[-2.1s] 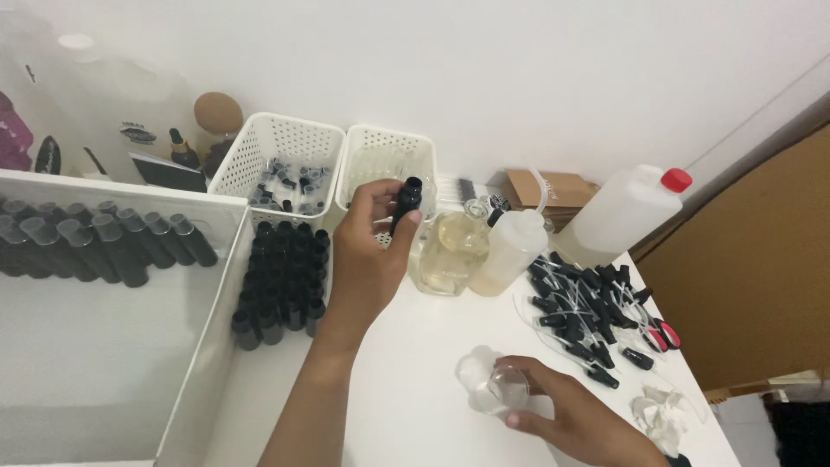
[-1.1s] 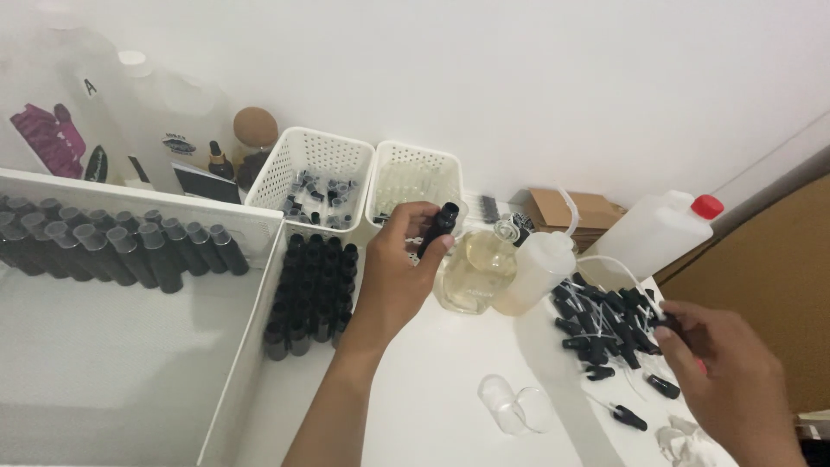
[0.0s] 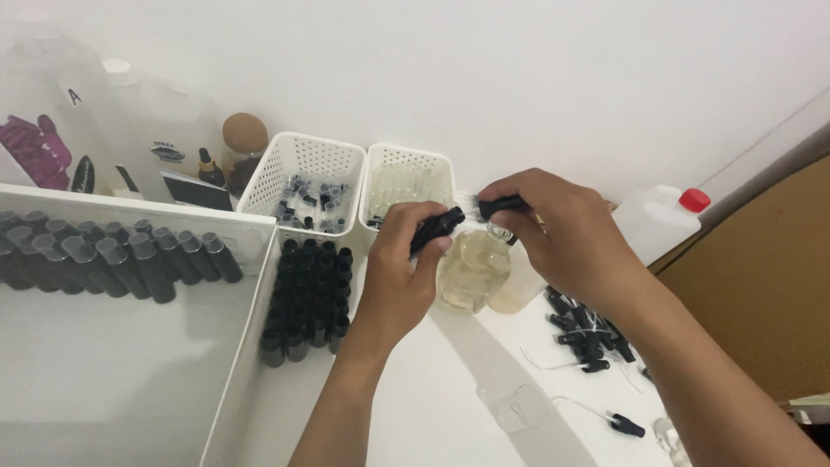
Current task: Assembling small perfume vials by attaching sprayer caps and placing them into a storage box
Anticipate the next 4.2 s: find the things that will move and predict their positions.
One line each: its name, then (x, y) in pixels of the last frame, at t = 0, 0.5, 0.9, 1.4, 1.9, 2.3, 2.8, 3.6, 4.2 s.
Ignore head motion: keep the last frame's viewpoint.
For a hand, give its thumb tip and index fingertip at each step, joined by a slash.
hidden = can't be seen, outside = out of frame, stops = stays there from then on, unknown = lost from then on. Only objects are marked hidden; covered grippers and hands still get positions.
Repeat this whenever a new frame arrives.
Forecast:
small black perfume vial: (434, 230) (433, 232) (425, 235) (421, 236) (413, 231) (413, 223) (416, 218) (405, 225) (480, 220)
black sprayer cap with dip tube: (501, 205) (469, 207) (464, 202) (452, 210) (445, 199) (442, 192) (434, 188) (412, 194) (522, 191)
left hand: (444, 235)/(444, 211) (446, 236)/(441, 209) (459, 233)/(437, 210) (457, 228)/(433, 208) (442, 221)/(423, 194) (424, 216)/(430, 205) (421, 222)/(435, 207) (418, 222)/(403, 207) (443, 255)/(407, 182)
right hand: (503, 216)/(486, 198) (467, 213)/(454, 205) (439, 203)/(462, 217) (423, 191)/(470, 232) (433, 198)/(449, 206) (433, 202)/(437, 192) (421, 202)/(429, 194) (396, 209)/(395, 195) (509, 198)/(496, 188)

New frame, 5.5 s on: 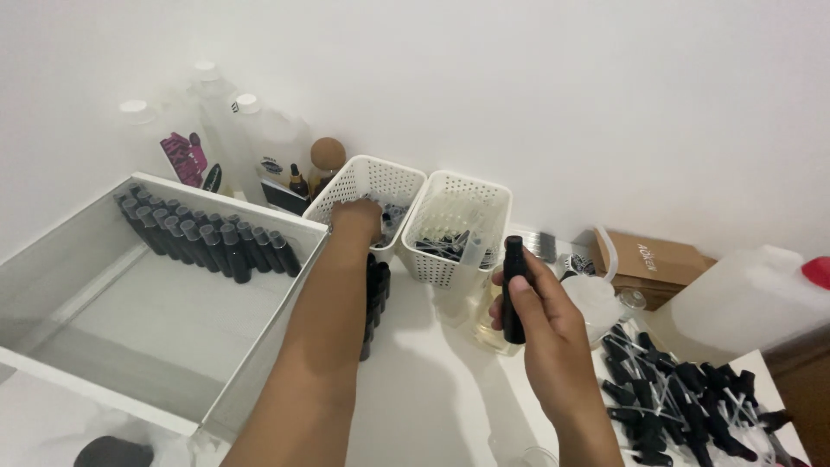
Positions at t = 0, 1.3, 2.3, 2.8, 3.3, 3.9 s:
small black perfume vial: (515, 301) (470, 319) (262, 247) (248, 263) (234, 262) (229, 259)
black sprayer cap with dip tube: (514, 250) (456, 278) (246, 213) hidden hidden hidden
small clear vial lid: hidden (449, 274) (243, 208) hidden hidden hidden
left hand: (374, 234)/(374, 221) (460, 293)/(475, 279) (250, 229)/(264, 207) (230, 257)/(246, 244) (212, 247)/(227, 233) (215, 247)/(219, 232)
right hand: (518, 281)/(502, 255) (474, 296)/(449, 287) (551, 287)/(487, 275) (536, 282)/(481, 275) (532, 281)/(481, 275) (550, 284)/(496, 275)

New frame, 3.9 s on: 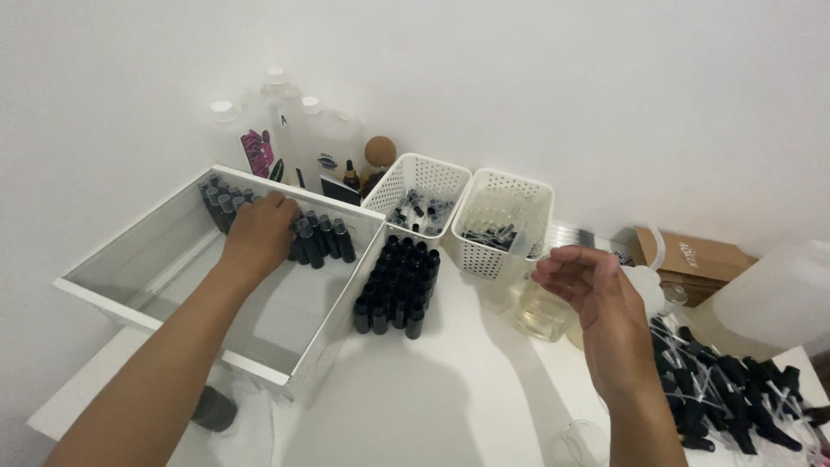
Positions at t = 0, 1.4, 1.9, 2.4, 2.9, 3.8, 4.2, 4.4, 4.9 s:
small black perfume vial: (296, 244) (314, 250) stops
glass bottle of yellowish perfume: (545, 307) (545, 307) (554, 289) (550, 293) (538, 308) (574, 307) (566, 304) (564, 304) (574, 306)
clear graduated cylinder: (511, 266) (515, 265) (502, 286) (505, 288) (511, 292) (518, 290) stops
left hand: (285, 232)/(289, 219) (519, 272)/(516, 248) (491, 316)/(489, 298) (492, 329)/(486, 300) (486, 335)/(487, 304) (491, 333)/(492, 307) stops
right hand: (615, 260)/(559, 255) (562, 306)/(608, 246) (552, 310)/(589, 258) (547, 313)/(583, 292) (523, 322)/(581, 301) (561, 321)/(606, 258) (550, 326)/(566, 250) (547, 324)/(559, 252) (562, 322)/(568, 248)

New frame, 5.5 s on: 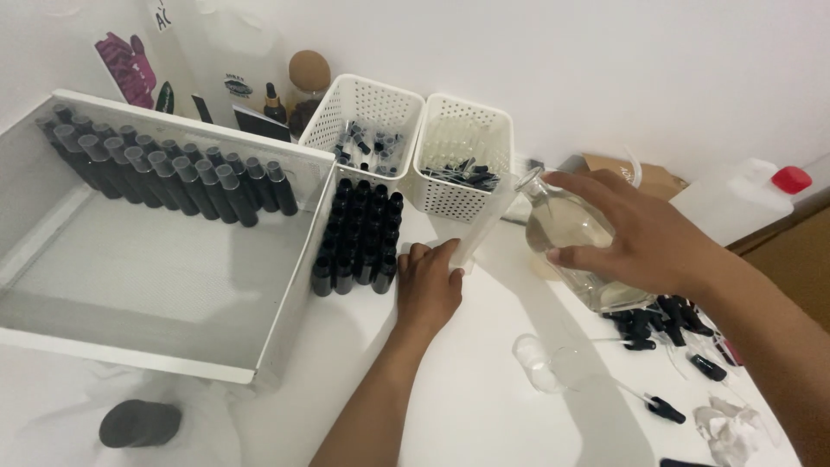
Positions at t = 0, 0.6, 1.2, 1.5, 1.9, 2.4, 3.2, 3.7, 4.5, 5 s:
glass bottle of yellowish perfume: (581, 244) (585, 245) (583, 244) (583, 245) (583, 243) (583, 243) (539, 251) (522, 247) (525, 230) (529, 228)
right hand: (556, 255)/(548, 176) (559, 256)/(548, 175) (558, 255)/(550, 175) (558, 255)/(548, 175) (561, 256)/(550, 174) (559, 254)/(547, 173) (521, 264)/(552, 199) (504, 266)/(553, 209) (520, 241)/(562, 182) (544, 243)/(578, 209)

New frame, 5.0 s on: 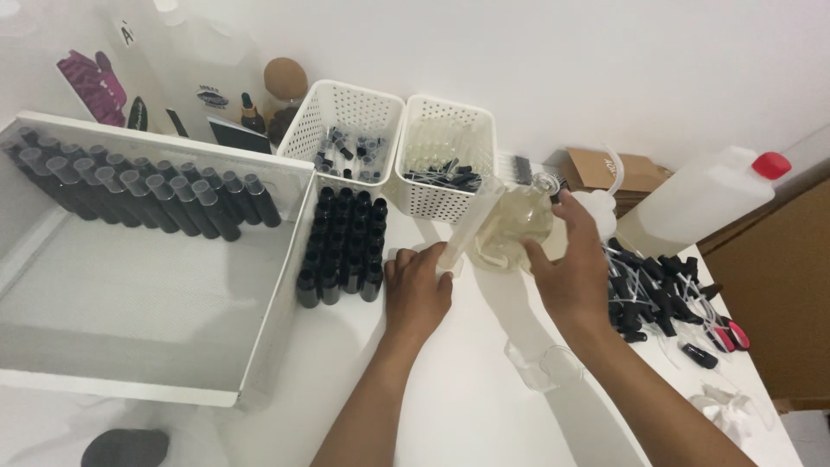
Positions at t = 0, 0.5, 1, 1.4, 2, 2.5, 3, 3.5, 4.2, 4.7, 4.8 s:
plastic squeeze wash bottle: (593, 218) (582, 227) (623, 269) (590, 284) (594, 281) stops
right hand: (530, 241)/(562, 205) (541, 247)/(603, 220) (600, 280)/(625, 242) (574, 295)/(592, 252) (583, 280)/(596, 251) (596, 281)/(604, 243) stops

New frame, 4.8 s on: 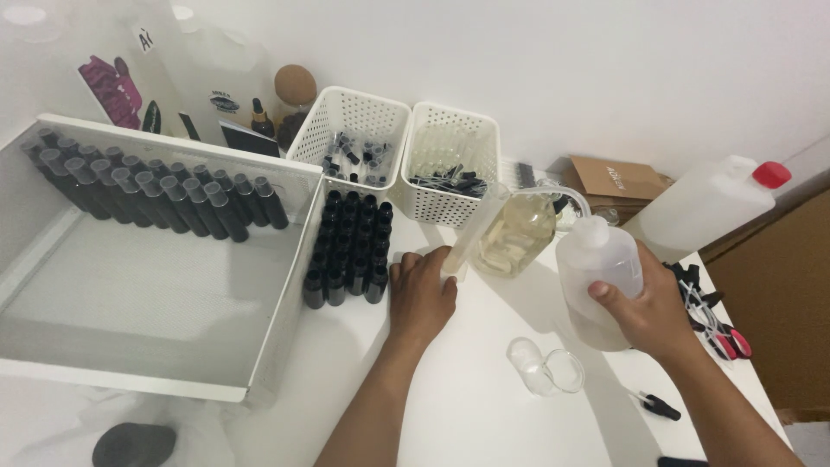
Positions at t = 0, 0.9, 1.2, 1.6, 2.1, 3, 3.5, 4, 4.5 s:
small clear glass beaker: (555, 372) (555, 372) (555, 372) (463, 297) (440, 255) (461, 263) stops
clear graduated cylinder: (473, 230) (474, 230) (475, 226) (475, 226) (482, 221) (535, 251) (524, 250) stops
plastic squeeze wash bottle: (599, 284) (580, 245) (583, 233) stops
left hand: (451, 281)/(449, 249) (434, 282)/(443, 242) (432, 282)/(442, 244) (490, 329)/(467, 258) (459, 261)/(425, 232) (483, 278)/(451, 244) stops
right hand: (595, 283)/(602, 245) (566, 256)/(602, 229) (600, 321)/(610, 277) (523, 326)/(547, 260) (478, 229)/(511, 191) (542, 254)/(522, 242) (527, 249)/(516, 245) stops

